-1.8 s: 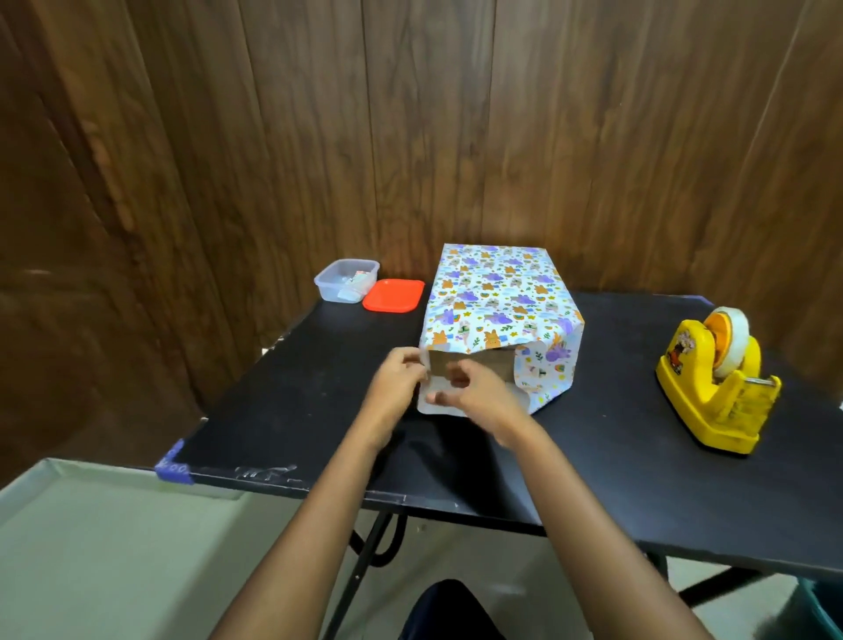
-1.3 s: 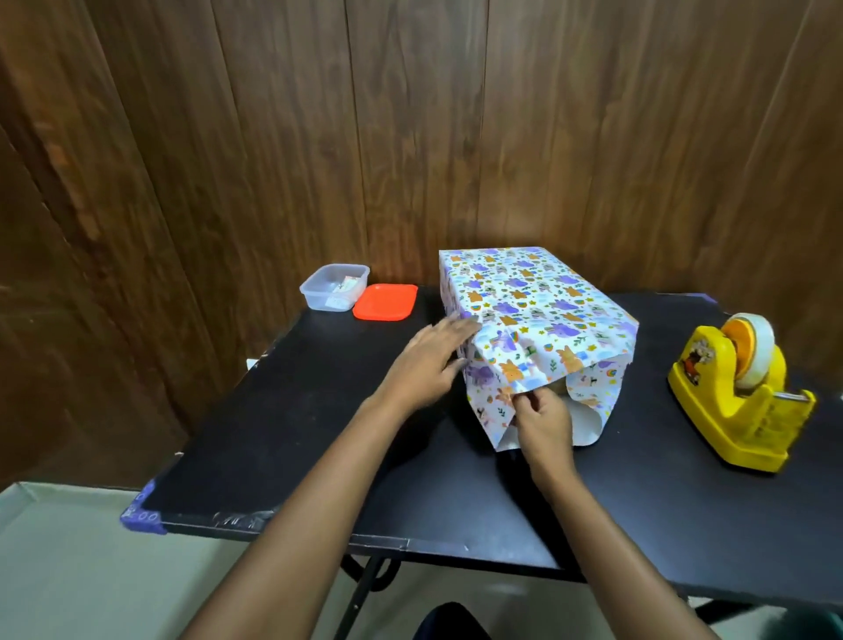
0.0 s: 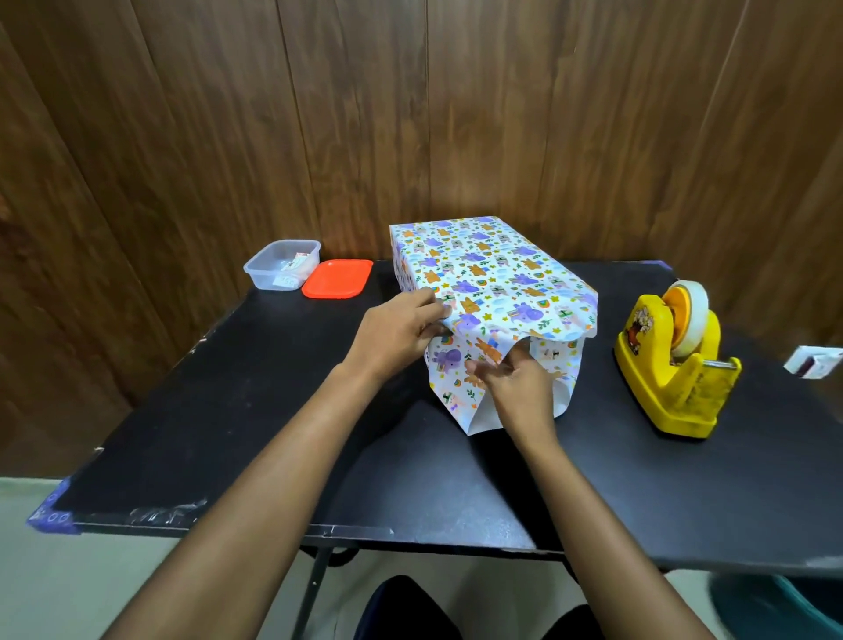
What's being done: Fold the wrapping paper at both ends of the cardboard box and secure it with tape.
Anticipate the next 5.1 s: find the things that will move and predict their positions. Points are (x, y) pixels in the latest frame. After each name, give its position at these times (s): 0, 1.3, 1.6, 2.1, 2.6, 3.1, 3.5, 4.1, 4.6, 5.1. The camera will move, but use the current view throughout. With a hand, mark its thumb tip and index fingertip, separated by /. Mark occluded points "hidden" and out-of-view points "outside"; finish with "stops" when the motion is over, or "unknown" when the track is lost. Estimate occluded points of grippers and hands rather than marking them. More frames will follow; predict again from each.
cardboard box in patterned wrapping paper: (497, 307) (485, 299) stops
left hand: (440, 326)/(443, 312) (415, 327)/(421, 306) (414, 323)/(423, 307) (426, 317)/(423, 312) (423, 321)/(429, 311) (434, 318)/(433, 311) (437, 318)/(434, 312) (427, 322)/(429, 310) stops
right hand: (469, 359)/(480, 356) (451, 372)/(459, 365) (454, 380)/(465, 381) (477, 360)/(482, 357) (493, 352)/(484, 342) (573, 325)/(569, 334) (677, 336)/(700, 351) (706, 352)/(711, 379) (720, 364)/(706, 388) (722, 363)/(705, 387)

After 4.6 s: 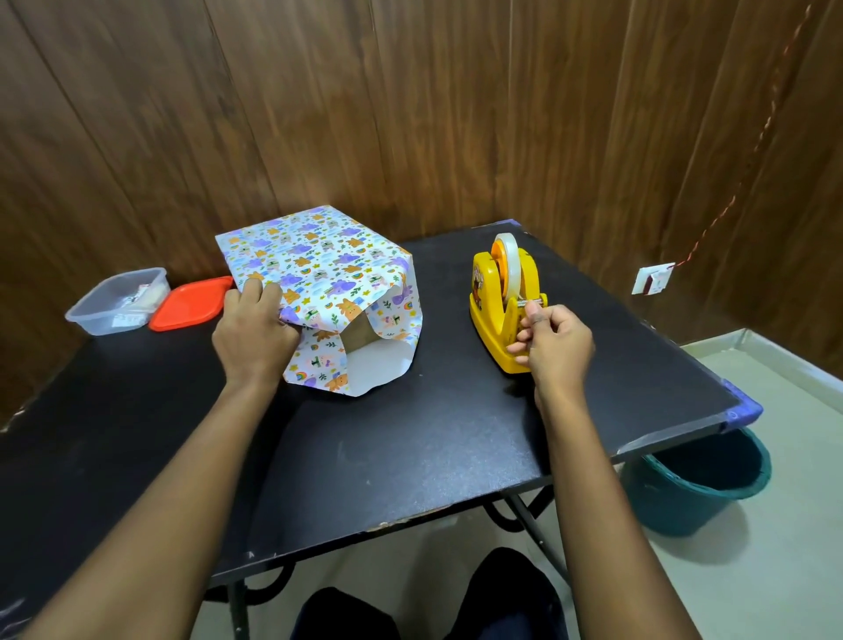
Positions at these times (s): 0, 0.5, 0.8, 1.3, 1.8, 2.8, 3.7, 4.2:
right hand: (533, 301)/(524, 326) (535, 300)/(524, 325) (535, 295)/(523, 325) (535, 320)/(523, 343) (344, 347)/(346, 356) (341, 343)/(347, 344) (322, 339)/(332, 325) (339, 332)/(346, 314)

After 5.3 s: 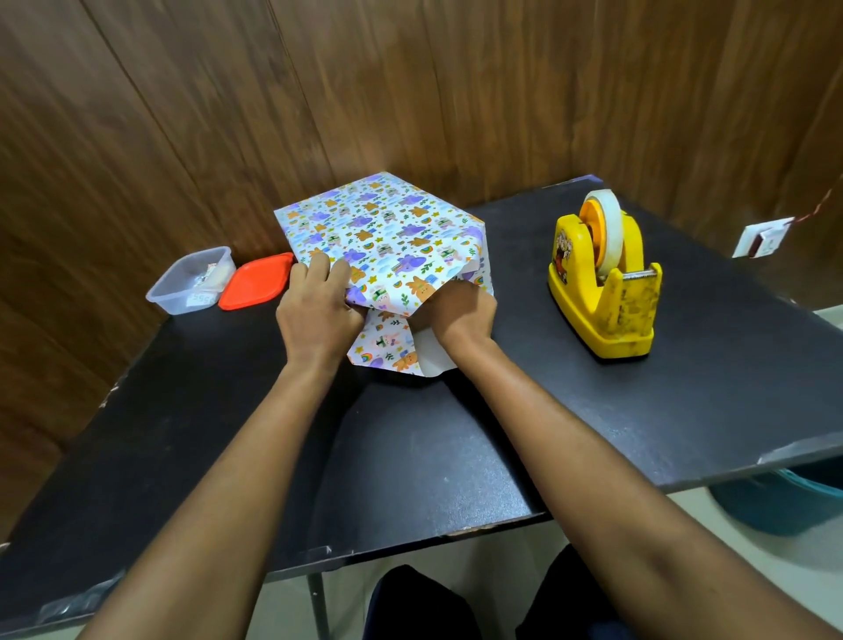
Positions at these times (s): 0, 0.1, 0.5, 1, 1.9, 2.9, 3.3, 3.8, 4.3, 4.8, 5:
cardboard box in patterned wrapping paper: (391, 263) (391, 262) (388, 262) (386, 262) (375, 266) (363, 269) stops
left hand: (341, 303)/(337, 288) (339, 303)/(337, 289) (342, 317)/(341, 294) (343, 315)/(325, 274) (352, 291)/(345, 285) (310, 297)/(310, 301) (313, 307)/(309, 310) (300, 298)/(305, 303) (290, 303)/(291, 305) (310, 309)/(302, 311) (312, 312)/(311, 314)
right hand: (433, 293)/(439, 295) (436, 292)/(445, 296) (426, 296)/(447, 305) (564, 226)/(568, 236) (604, 250)/(624, 271) (440, 236)/(445, 264) (433, 258)/(430, 274) (453, 239)/(442, 259) (456, 247)/(454, 264) (435, 250)/(430, 268) (437, 252)/(428, 262)

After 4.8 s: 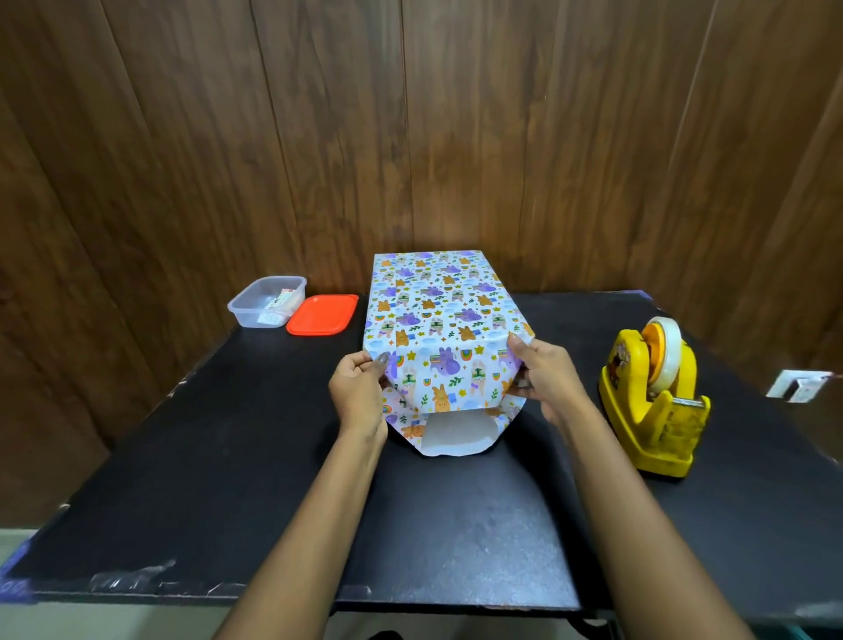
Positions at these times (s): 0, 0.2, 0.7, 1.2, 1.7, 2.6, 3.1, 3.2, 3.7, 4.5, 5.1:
left hand: (388, 358)/(382, 358) (388, 360)/(389, 362) (397, 370)/(393, 370) (395, 382)/(398, 387) (385, 383)/(391, 390) (416, 357)/(472, 349) stops
right hand: (509, 334)/(502, 348) (511, 336)/(501, 343) (500, 356)/(493, 354) (491, 377)/(488, 378) (491, 372)/(498, 392) (500, 372)/(521, 392) (622, 327)/(635, 326) (673, 338)/(705, 339) (663, 379)/(683, 389) (683, 395)/(682, 429) (688, 400)/(672, 426)

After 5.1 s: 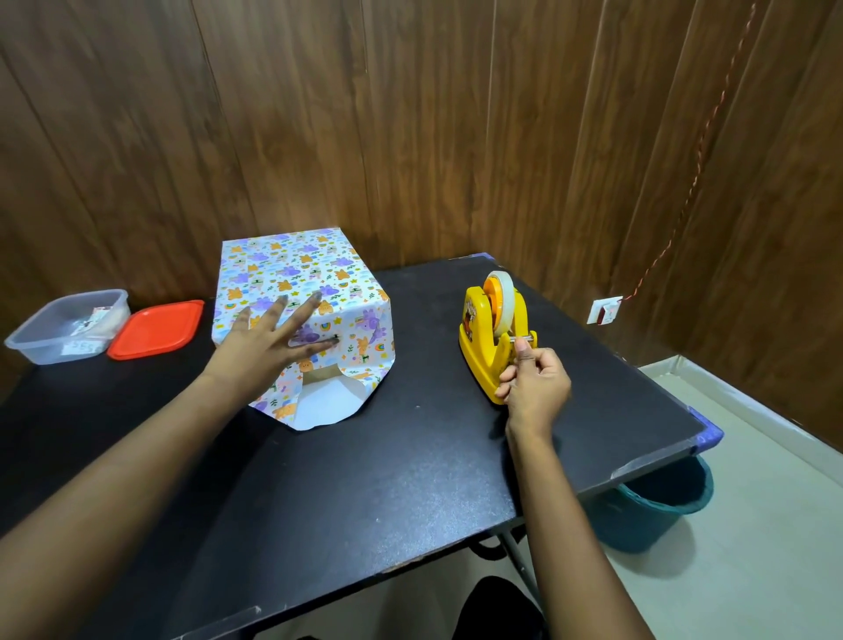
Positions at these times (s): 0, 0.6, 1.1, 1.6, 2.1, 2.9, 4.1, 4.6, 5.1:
left hand: (273, 354)/(341, 335) (275, 353)/(342, 336) (273, 355)/(337, 333) (280, 349)/(334, 332) (283, 351)/(334, 329) (280, 357)/(334, 329) (282, 356)/(335, 329) (281, 353)/(334, 331) (337, 354)/(364, 336)
right hand: (522, 336)/(513, 361) (523, 357)/(515, 372) (325, 359)/(334, 368) (328, 354)/(328, 352) (340, 350)/(358, 357) (369, 360)/(362, 356) (330, 360)/(372, 360) (327, 360)/(365, 359) (465, 284)/(466, 296)

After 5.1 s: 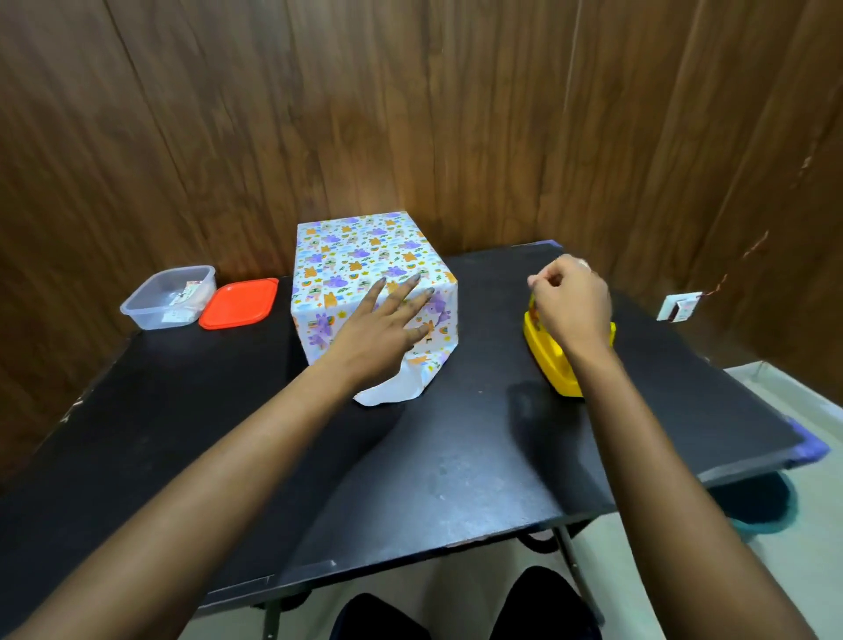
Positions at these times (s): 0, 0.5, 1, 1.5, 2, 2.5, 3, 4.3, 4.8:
left hand: (406, 335)/(432, 319) (513, 320)/(521, 300) (507, 331)/(516, 310) (429, 312)/(413, 275) (426, 338)/(408, 286) (424, 333)/(413, 278) (425, 330)/(412, 281) (309, 342)/(313, 345) (318, 338)/(324, 347)
right hand: (540, 271)/(540, 283) (583, 295)/(594, 298) (592, 324)/(592, 351) (598, 329)/(588, 352) (464, 336)/(469, 344) (434, 327)/(432, 337) (442, 324)/(467, 333) (391, 344)/(409, 358) (371, 329)/(384, 344)

